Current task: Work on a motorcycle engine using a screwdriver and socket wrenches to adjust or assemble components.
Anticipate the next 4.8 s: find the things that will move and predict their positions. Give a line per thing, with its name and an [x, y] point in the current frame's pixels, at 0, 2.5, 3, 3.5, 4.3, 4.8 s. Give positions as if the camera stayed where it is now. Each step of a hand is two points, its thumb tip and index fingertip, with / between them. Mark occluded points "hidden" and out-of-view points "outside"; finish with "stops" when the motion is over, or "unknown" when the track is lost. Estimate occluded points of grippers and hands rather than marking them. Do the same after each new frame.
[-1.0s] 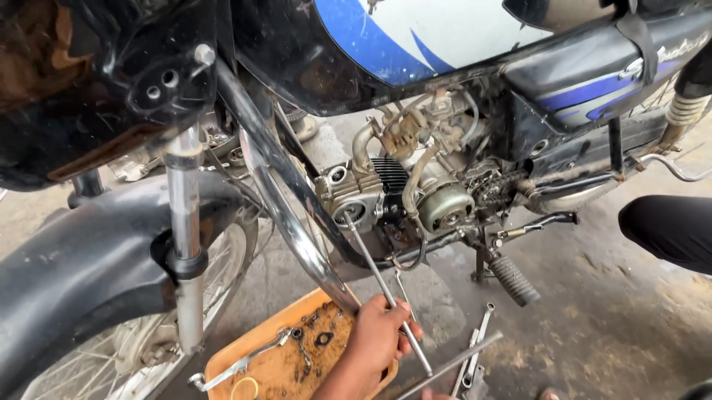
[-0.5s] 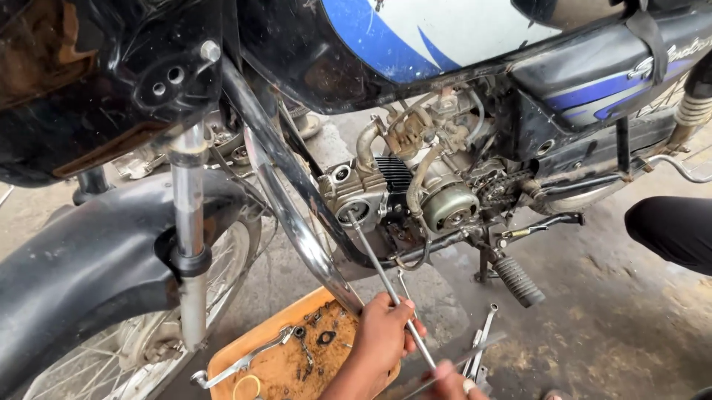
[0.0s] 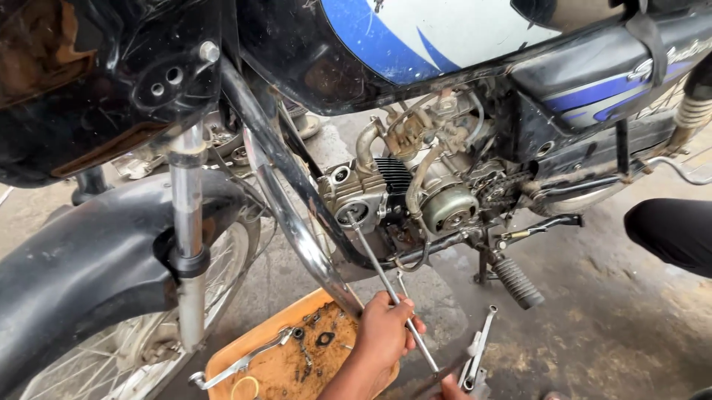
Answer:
long steel T-handle socket wrench: [394, 297] [403, 298] [405, 287] [410, 286] [406, 290] [452, 308]
left hand: [410, 301]/[412, 303] [410, 286]/[412, 287] [412, 286]/[411, 282] [414, 281]/[416, 276] [408, 279]/[411, 277] [461, 315]/[458, 314]

